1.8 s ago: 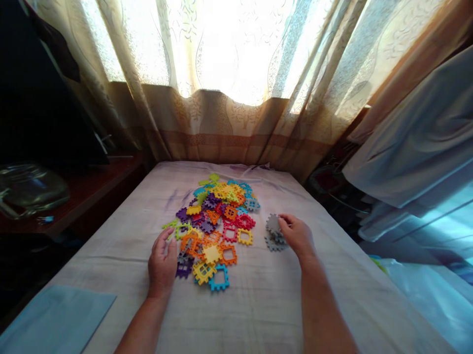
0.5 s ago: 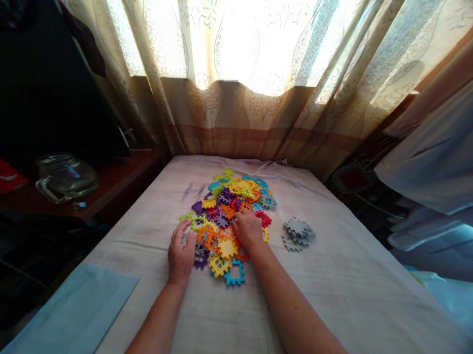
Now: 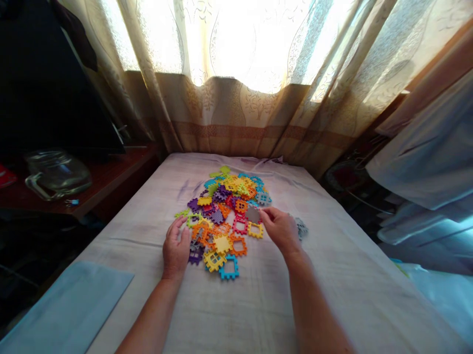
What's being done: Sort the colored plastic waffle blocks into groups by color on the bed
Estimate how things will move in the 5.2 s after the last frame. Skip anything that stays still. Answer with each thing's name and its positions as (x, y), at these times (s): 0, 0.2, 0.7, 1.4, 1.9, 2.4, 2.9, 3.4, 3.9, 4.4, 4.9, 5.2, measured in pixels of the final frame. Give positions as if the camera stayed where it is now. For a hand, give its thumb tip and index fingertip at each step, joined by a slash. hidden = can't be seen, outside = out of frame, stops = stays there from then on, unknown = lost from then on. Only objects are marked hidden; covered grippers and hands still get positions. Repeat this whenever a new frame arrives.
gray solid waffle block: (253, 214) (286, 216) (292, 224) (300, 231) (300, 231) (300, 231) (300, 231) (300, 231) (300, 231) (300, 231) (300, 231) hidden
gray cutout waffle block: hidden hidden hidden hidden hidden (207, 241) (220, 231) (289, 223) (272, 226) (272, 226) (272, 226) hidden
gray cutout waffle block: hidden hidden hidden hidden hidden hidden (196, 248) (196, 248) (196, 248) (195, 249) (209, 233) (275, 217)
right hand: (261, 212)/(259, 215) (295, 213)/(291, 217) (298, 215)/(297, 212) (213, 244)/(218, 254) (213, 247)/(217, 251) (206, 248)/(214, 240) (224, 236)/(226, 232) (297, 222)/(302, 219) (215, 238)/(211, 231) (195, 261)/(198, 247) (219, 234)/(218, 235) (279, 216)/(277, 218)

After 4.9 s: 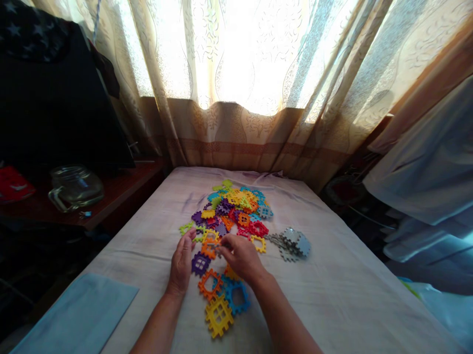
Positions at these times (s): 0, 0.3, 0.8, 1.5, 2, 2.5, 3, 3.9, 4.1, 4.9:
gray cutout waffle block: (214, 246) (278, 230) hidden hidden hidden hidden hidden hidden hidden hidden
left hand: (186, 238)/(194, 230) (190, 238)/(196, 231) (191, 237)/(195, 230) (192, 237)/(195, 231) (194, 237)/(195, 231) (192, 237)/(194, 231) (188, 237)/(192, 233) (185, 241)/(185, 233) (186, 240)/(186, 232) (186, 238)/(188, 230)
right hand: (224, 247)/(223, 248) (282, 229)/(280, 231) (272, 238)/(270, 234) (292, 224)/(289, 219) (300, 229)/(310, 218) (267, 202)/(271, 195) (224, 208)/(225, 201) (217, 191)/(220, 189) (217, 198)/(219, 195) (248, 207)/(246, 205)

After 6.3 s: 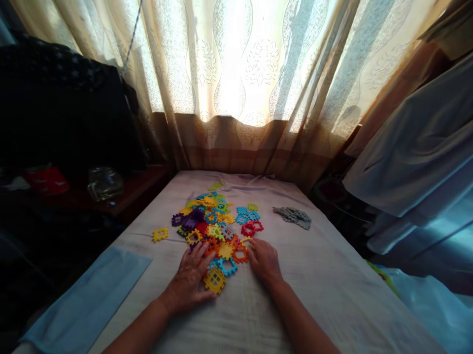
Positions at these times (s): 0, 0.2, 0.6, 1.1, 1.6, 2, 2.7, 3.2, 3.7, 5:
orange open frame block: (241, 254) (241, 248) (239, 238) (239, 249) (237, 255) (265, 252) (261, 254) (265, 256) stops
orange arch frame block: (203, 262) (203, 262) (203, 262) (203, 262) (203, 262) (203, 262) (196, 262) (216, 267) (276, 243) (290, 252)
yellow window block: (215, 281) (218, 259) (220, 251) (217, 264) stops
left hand: (212, 291)/(214, 253) (213, 272)/(213, 242) (215, 272)/(215, 242) (206, 257)/(208, 249) (193, 262)/(197, 258) (195, 262)/(193, 252) (199, 271)/(193, 255) (212, 278)/(213, 257) (208, 272)/(207, 250) (202, 267)/(201, 251)
right hand: (251, 249)/(248, 240) (251, 248)/(248, 240) (253, 251)/(251, 242) (250, 254)/(245, 243) (243, 263)/(239, 257) (274, 249)/(269, 252) (264, 253)/(259, 248) (226, 272)/(223, 278) (281, 248)/(280, 255) (223, 266)/(218, 258)

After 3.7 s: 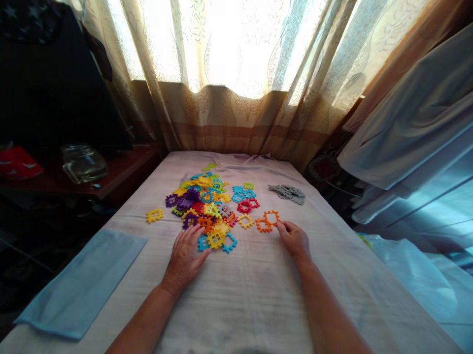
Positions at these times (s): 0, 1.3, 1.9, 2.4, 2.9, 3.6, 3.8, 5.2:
orange arch frame block: (271, 218) (286, 226) (286, 226) (286, 226) hidden hidden hidden hidden
small orange waffle block: hidden hidden (212, 225) (228, 221) (284, 223) (284, 224) (284, 224) hidden
orange window block: (203, 227) (203, 227) (203, 227) (203, 227) (203, 227) (192, 232) (192, 232) (246, 225)
yellow window block: (216, 238) (216, 238) (216, 238) (216, 238) (216, 238) hidden hidden (197, 250)
left hand: (206, 249)/(203, 229) (199, 245)/(197, 230) (201, 243)/(194, 227) (187, 239)/(185, 227) (184, 240)/(182, 230) (193, 247)/(186, 229) (193, 246)/(186, 229) (201, 254)/(199, 232)
right hand: (276, 223)/(274, 229) (220, 242)/(215, 235) (215, 232)/(213, 229) (235, 223)/(231, 222) (292, 219)/(292, 215) (202, 229)/(201, 231) (197, 227)/(199, 230) (256, 221)/(256, 225)

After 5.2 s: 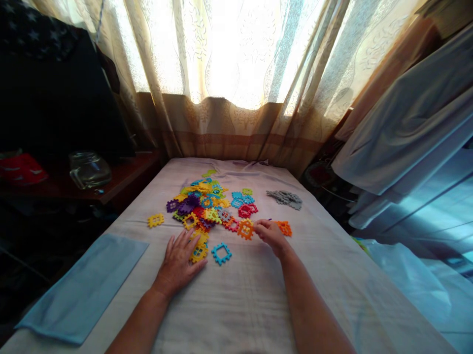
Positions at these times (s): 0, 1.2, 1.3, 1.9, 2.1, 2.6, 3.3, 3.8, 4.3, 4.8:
orange window block: (246, 229) (284, 222) (284, 222) (284, 222) (284, 222) hidden hidden hidden hidden hidden
orange cutout waffle block: hidden hidden hidden hidden (227, 223) (248, 216) (279, 218) (281, 221) hidden hidden
small orange cutout block: hidden hidden hidden hidden hidden hidden hidden (207, 219) (209, 224) (236, 208)
left hand: (202, 258)/(200, 236) (192, 244)/(186, 225) (188, 240)/(182, 222) (187, 235)/(183, 220) (186, 235)/(182, 221) (185, 236)/(181, 222) (185, 236)/(181, 223) (189, 239)/(187, 225) stops
right hand: (255, 225)/(255, 229) (226, 238)/(222, 237) (223, 238)/(218, 237) (226, 226)/(226, 225) (227, 223)/(227, 225) (257, 210)/(255, 212) (282, 209)/(280, 209) (209, 226)/(208, 215) (207, 234)/(212, 224) (243, 212)/(240, 211)

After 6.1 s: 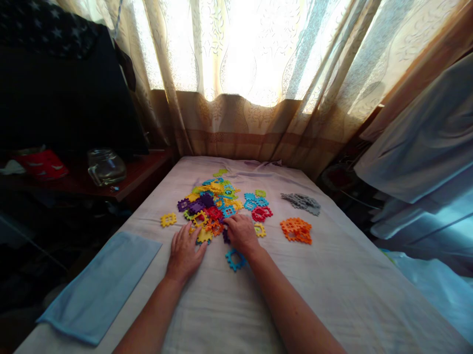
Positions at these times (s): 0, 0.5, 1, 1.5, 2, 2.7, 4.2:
orange waffle block: (216, 227) (216, 227) (220, 214) (314, 222) (307, 229) (303, 229) hidden
orange waffle block: hidden hidden (218, 228) (218, 228) (218, 228) (215, 229) (292, 226)
right hand: (228, 225)/(223, 221) (219, 226)/(216, 222) (225, 217)/(224, 216) (318, 224)/(312, 224) (314, 225)/(310, 222) (216, 232)/(217, 234) (299, 216)/(295, 220)

